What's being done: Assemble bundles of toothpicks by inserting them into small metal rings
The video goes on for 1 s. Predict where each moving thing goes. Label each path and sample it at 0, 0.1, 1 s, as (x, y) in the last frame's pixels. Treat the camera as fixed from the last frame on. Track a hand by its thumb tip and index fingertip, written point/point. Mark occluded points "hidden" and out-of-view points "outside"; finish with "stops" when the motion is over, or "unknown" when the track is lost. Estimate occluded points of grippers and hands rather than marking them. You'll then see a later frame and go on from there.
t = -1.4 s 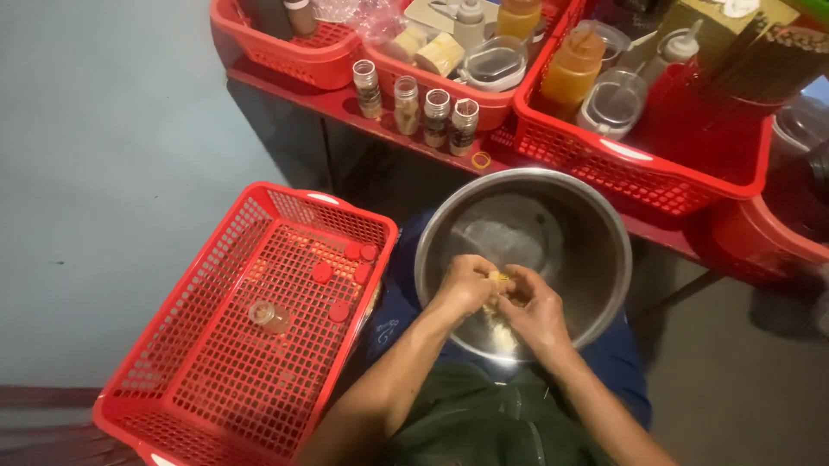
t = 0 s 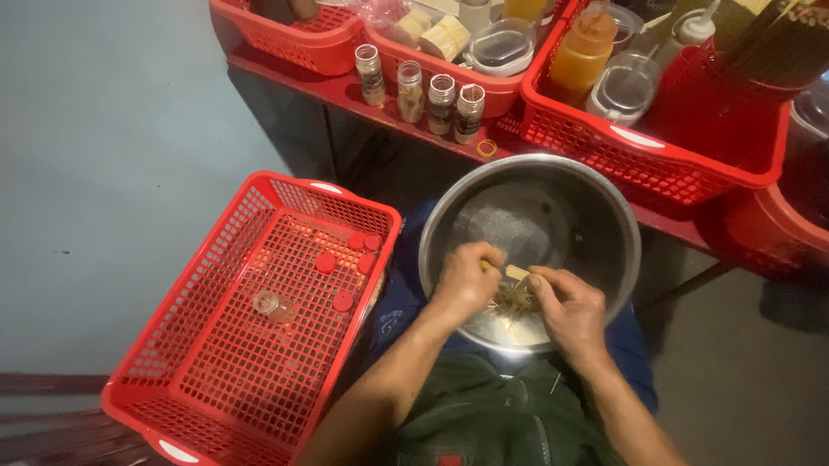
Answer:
left hand: (497, 267)/(499, 259) (498, 277)/(501, 258) (417, 100)/(406, 80)

